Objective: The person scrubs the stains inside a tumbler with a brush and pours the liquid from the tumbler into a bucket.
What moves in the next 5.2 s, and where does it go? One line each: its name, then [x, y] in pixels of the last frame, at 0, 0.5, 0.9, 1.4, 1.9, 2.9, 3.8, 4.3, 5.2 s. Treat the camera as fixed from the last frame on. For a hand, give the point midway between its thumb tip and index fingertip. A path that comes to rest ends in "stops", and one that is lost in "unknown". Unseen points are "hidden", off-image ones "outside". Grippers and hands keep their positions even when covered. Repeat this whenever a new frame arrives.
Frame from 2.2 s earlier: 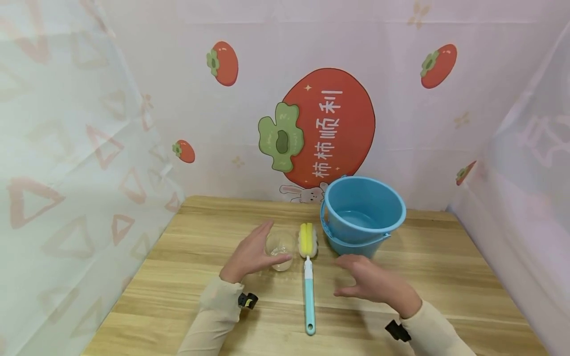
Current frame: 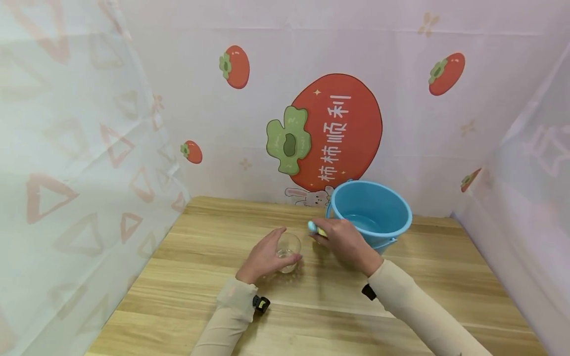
cup brush with yellow sponge head and teal handle: [317, 230] [317, 206] [307, 193] [295, 200] [291, 211] [291, 222] [288, 223] [291, 220] [291, 217]
right hand: [307, 235] [307, 201] [298, 183] [284, 188] [280, 202] [280, 219] [277, 222] [279, 218] [279, 213]

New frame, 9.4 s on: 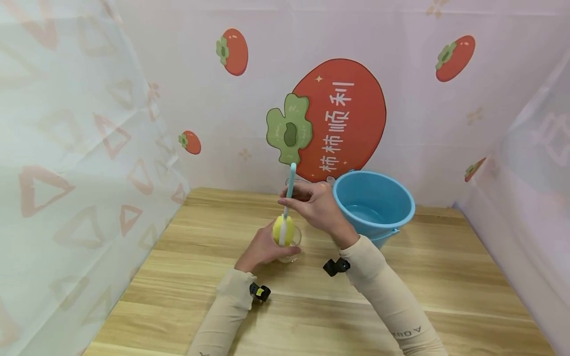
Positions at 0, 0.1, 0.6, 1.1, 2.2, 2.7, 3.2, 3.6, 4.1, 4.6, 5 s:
right hand: [275, 201] [274, 205] [275, 202] [274, 214] [278, 206] [280, 205] [278, 205] [278, 210] [280, 202] [280, 211] [281, 201]

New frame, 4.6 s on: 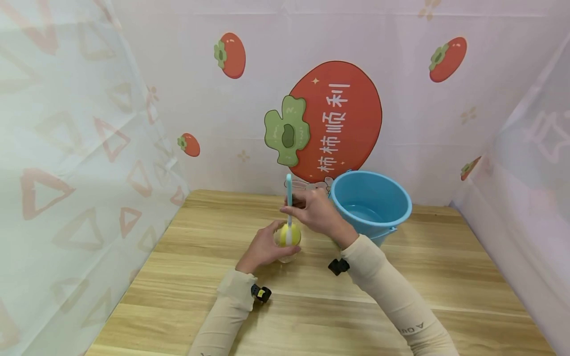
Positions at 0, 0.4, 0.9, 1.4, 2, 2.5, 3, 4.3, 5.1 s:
cup brush with yellow sponge head and teal handle: [289, 213] [290, 204] [287, 215] [287, 204] [287, 205] [284, 215] [285, 204] stops
right hand: [278, 211] [279, 200] [276, 211] [276, 201] [275, 202] [272, 213] [274, 201] stops

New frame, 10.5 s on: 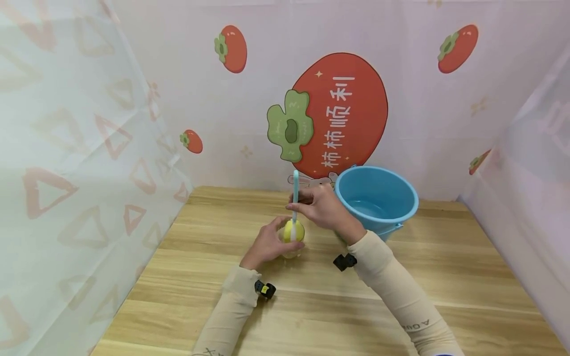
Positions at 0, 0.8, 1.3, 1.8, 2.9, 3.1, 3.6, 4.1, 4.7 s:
right hand: [284, 206] [282, 204] [281, 199] [279, 195] [279, 204] [279, 205] [281, 199] [278, 199] [275, 207]

